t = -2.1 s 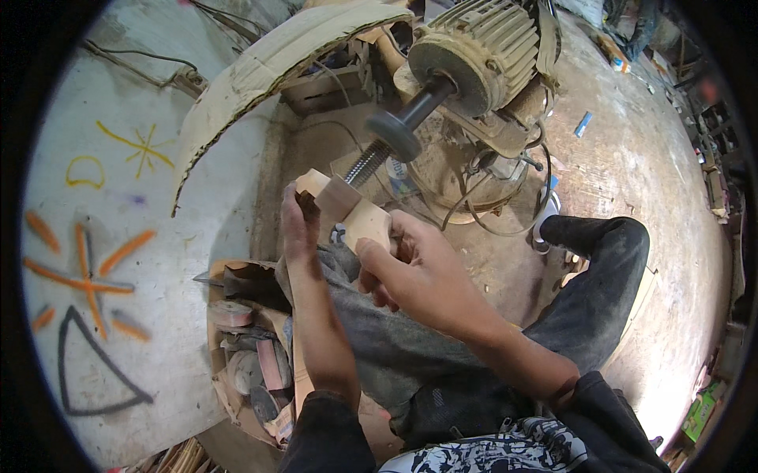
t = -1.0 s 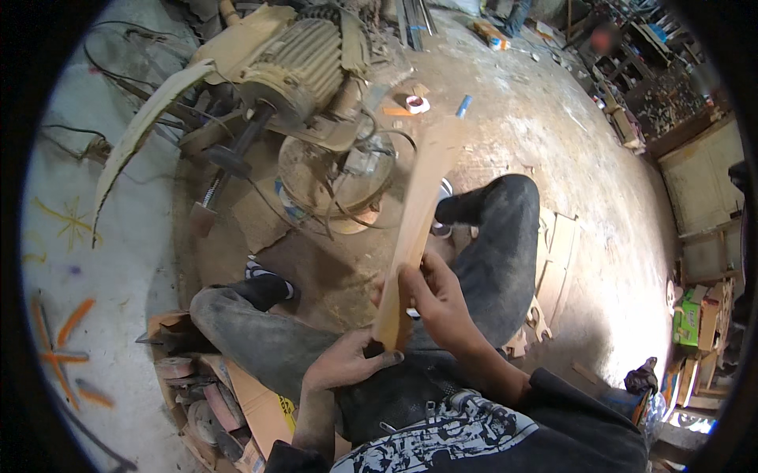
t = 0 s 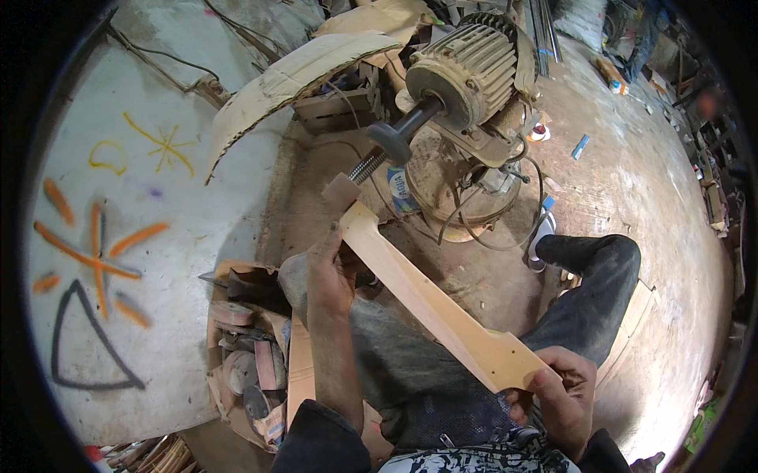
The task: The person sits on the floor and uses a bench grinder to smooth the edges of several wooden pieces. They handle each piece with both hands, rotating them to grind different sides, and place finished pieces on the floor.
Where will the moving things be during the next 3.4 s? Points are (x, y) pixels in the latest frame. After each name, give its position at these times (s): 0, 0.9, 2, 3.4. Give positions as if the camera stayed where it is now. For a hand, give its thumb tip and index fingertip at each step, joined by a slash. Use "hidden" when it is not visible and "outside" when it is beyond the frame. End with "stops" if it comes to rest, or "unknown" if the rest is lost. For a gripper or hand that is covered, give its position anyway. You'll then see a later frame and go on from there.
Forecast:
long shaped wooden piece: (432, 307) (381, 257) (440, 279) (439, 291)
left hand: (330, 228)/(348, 224) (309, 193)/(326, 186) (317, 235)/(365, 226) (363, 251)/(388, 251)
right hand: (539, 362)/(517, 373) (447, 292)/(446, 309) (538, 329)/(509, 317) (524, 351)/(510, 336)

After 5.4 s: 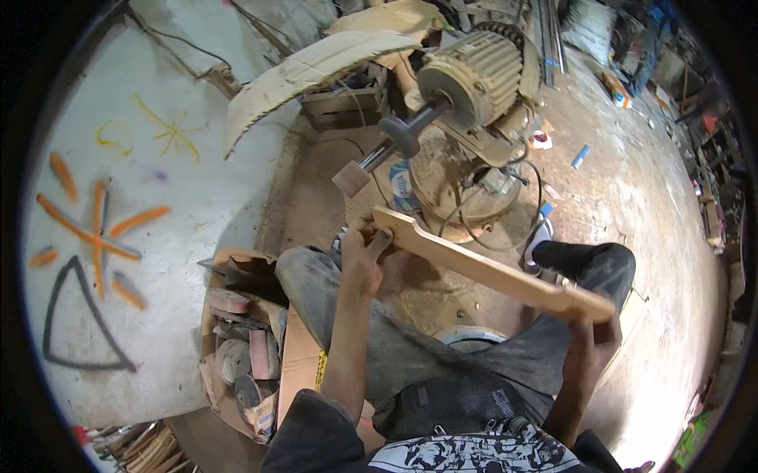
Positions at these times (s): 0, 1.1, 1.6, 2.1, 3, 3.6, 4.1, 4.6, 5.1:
long shaped wooden piece: (480, 267) (429, 258) (415, 232) (384, 196) (417, 248) (444, 267) (478, 272) (539, 260) (474, 295)
left hand: (391, 230)/(386, 218) (355, 195)/(358, 186) (357, 187)/(355, 179) (354, 191)/(357, 184) (364, 188)/(368, 176) (399, 224)/(403, 225) (394, 225)/(407, 226) (451, 255)/(467, 250) (452, 261)/(455, 233)
right hand: (580, 318)/(592, 297) (472, 333)/(489, 306) (446, 298)/(455, 260) (385, 208)/(396, 200) (443, 327)/(459, 312) (498, 321)/(504, 306) (542, 320)/(543, 306) (582, 250)/(586, 239) (481, 311)/(479, 277)

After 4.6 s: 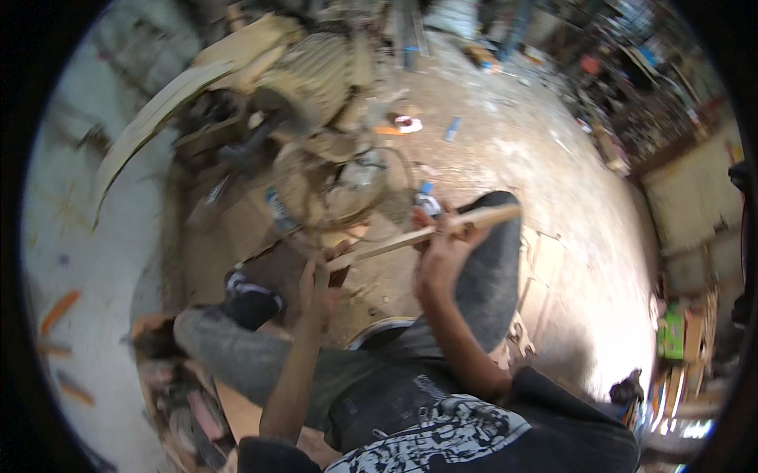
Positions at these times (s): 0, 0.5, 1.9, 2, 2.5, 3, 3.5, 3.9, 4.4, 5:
long shaped wooden piece: (412, 238) (362, 291) (282, 266) (284, 266) (359, 282) (269, 243) (260, 248) (268, 261) (263, 259) (301, 268)
left hand: (323, 261)/(340, 251) (331, 266)/(325, 238) (225, 225)/(233, 221) (225, 226)/(231, 220) (296, 253)/(295, 238) (285, 255)/(260, 237) (264, 253)/(248, 235) (246, 252)/(237, 232) (246, 250)/(235, 230) (242, 244)/(249, 238)
right hand: (453, 215)/(457, 203) (372, 305)/(360, 273) (309, 320)/(304, 286) (314, 322)/(304, 290) (431, 313)/(406, 288) (285, 253)/(271, 248) (272, 253)/(253, 238) (264, 257)/(247, 246) (257, 253)/(241, 241) (372, 317)/(371, 306)

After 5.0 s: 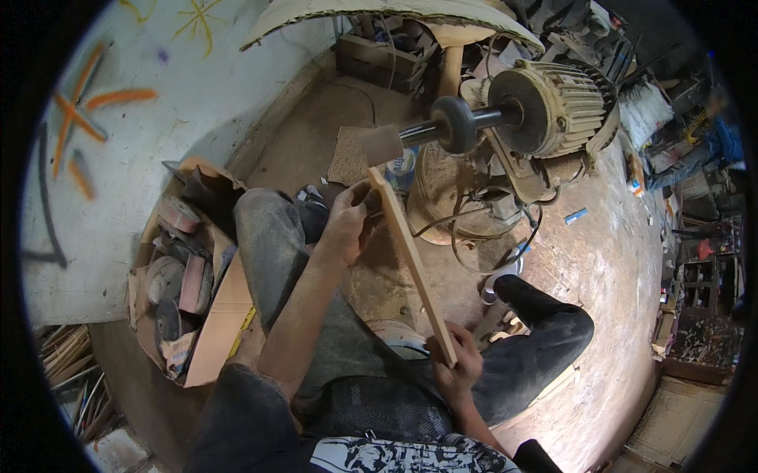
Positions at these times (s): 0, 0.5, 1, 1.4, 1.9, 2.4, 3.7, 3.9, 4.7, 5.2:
long shaped wooden piece: (410, 254) (403, 220) (378, 185) (414, 303) (454, 269) (439, 292) (395, 224) (392, 216) (413, 267) (526, 393)
left hand: (371, 186)/(379, 184) (358, 140)/(369, 141) (354, 164)/(362, 161) (366, 194)/(374, 186) (412, 249)/(416, 233) (435, 272)/(449, 265) (403, 226)/(395, 186) (402, 222)/(388, 173) (409, 257)/(422, 237) (433, 260)/(441, 264)
right hand: (432, 341)/(440, 333) (417, 292)/(436, 292) (386, 226)/(400, 212) (461, 431)/(469, 414) (484, 283)/(491, 277) (458, 272)/(459, 263) (405, 245)/(387, 226) (401, 237)/(384, 217) (416, 298)/(422, 262) (506, 393)/(509, 391)

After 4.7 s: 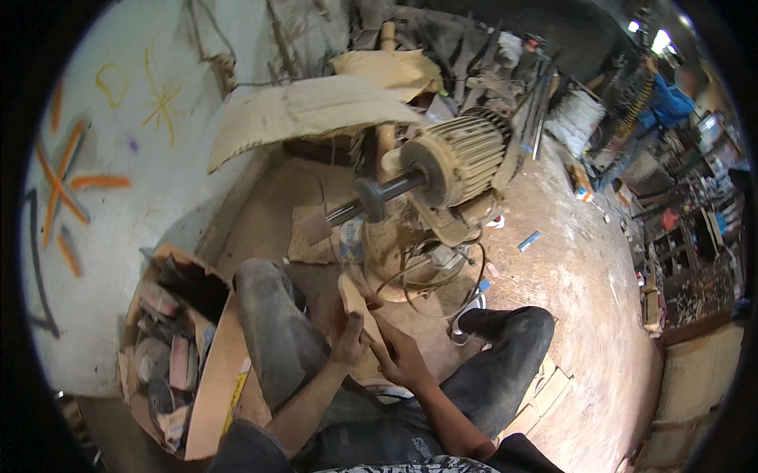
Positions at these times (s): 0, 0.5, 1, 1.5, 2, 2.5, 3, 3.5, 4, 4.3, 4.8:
long shaped wooden piece: (365, 319) (517, 412) (502, 401) hidden hidden hidden hidden hidden hidden hidden hidden
left hand: (358, 311)/(368, 294) (386, 313)/(395, 315) (407, 343)/(410, 346) (344, 378)/(348, 366) (391, 387)/(391, 379) (402, 387)/(396, 375) (387, 384)/(382, 375) (387, 381)/(384, 369) (389, 379)/(384, 372) (394, 385)/(386, 378) (394, 384)/(388, 379)
right hand: (373, 344)/(373, 315) (497, 417)/(500, 415) (495, 400)/(499, 404) (515, 311)/(527, 292) (453, 252)/(478, 259) (449, 271)/(457, 267) outside outside (449, 472)/outside (500, 469)/outside (562, 395)/(583, 394)

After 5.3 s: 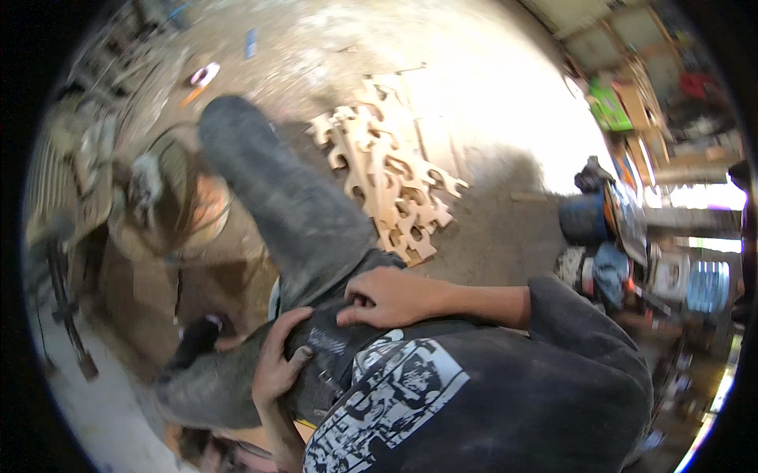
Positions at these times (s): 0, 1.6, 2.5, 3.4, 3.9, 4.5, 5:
left hand: (313, 347)/(308, 316) (248, 409)/(245, 413) (234, 221)/(189, 207) (351, 383)/(353, 379) (348, 377)/(349, 375) (315, 390)/(314, 388) (71, 325)/(92, 307)
right hand: (346, 317)/(352, 301) (305, 145)/(322, 125) (290, 144)/(289, 105) (64, 238)/(66, 270) (65, 254)/(64, 266) (60, 294)/(63, 285) (75, 296)/(67, 273)

